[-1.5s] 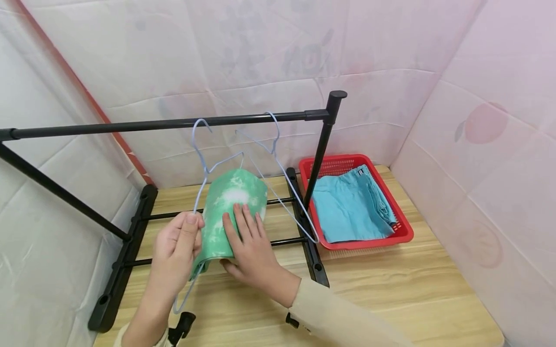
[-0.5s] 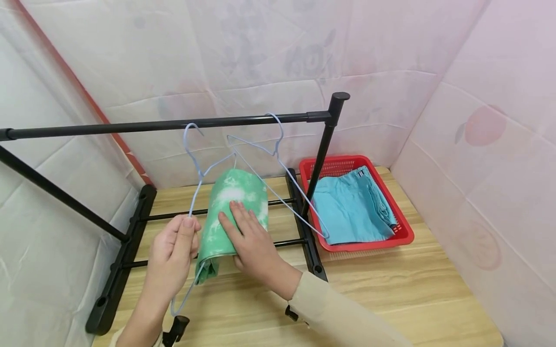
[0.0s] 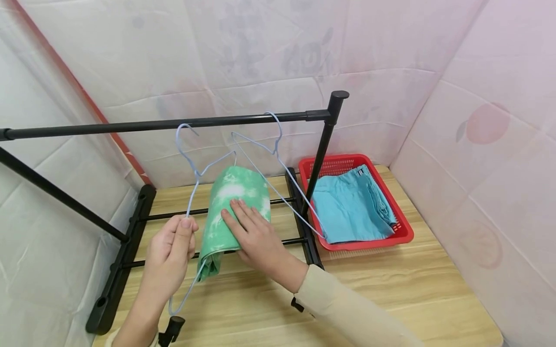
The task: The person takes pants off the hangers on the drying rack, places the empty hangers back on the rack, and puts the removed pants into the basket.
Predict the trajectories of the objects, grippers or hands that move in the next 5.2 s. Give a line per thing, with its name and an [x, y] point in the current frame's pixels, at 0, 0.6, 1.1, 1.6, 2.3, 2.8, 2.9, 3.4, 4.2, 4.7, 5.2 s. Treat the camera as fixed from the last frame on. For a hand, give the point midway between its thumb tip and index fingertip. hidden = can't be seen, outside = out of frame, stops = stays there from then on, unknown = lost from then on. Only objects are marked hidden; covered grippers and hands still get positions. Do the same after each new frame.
green tie-dye pants: [233, 210] [231, 208] [232, 205] [232, 202] [225, 200] [231, 199] [233, 198] [237, 196] [241, 193] [243, 197] [243, 198]
light blue wire hanger: [198, 182] [198, 183] [194, 183] [197, 181] [191, 183] [189, 184] [188, 185] [178, 185] [169, 182] [168, 183] [164, 184]
left hand: [198, 229] [197, 231] [196, 231] [199, 230] [190, 229] [187, 228] [187, 228] [179, 228] [170, 224] [168, 224] [163, 222]
right hand: [234, 229] [235, 224] [243, 219] [244, 212] [254, 197] [269, 190] [271, 188] [278, 182] [288, 177] [289, 183] [293, 183]

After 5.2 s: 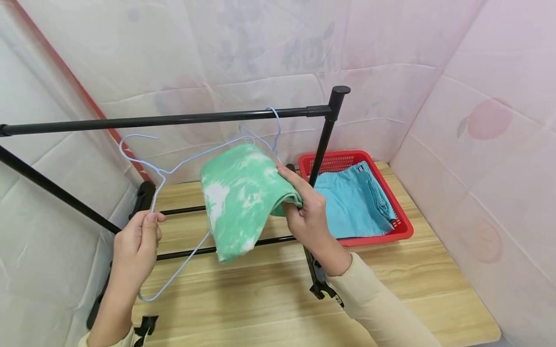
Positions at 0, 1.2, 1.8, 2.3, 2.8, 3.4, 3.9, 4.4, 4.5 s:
green tie-dye pants: [244, 195] [260, 192] [261, 202] [261, 218] [273, 228] [281, 239] [287, 242] [296, 238] [300, 237]
light blue wire hanger: [164, 180] [142, 183] [145, 183] [148, 184] [149, 184] stops
left hand: [163, 218] [145, 223] [148, 222] [150, 223] [151, 223] [154, 224] [155, 226] [153, 220] [154, 219]
right hand: [293, 180] [307, 172] [305, 183] [291, 208] [286, 239] [296, 262] [310, 260] [321, 243] [322, 242]

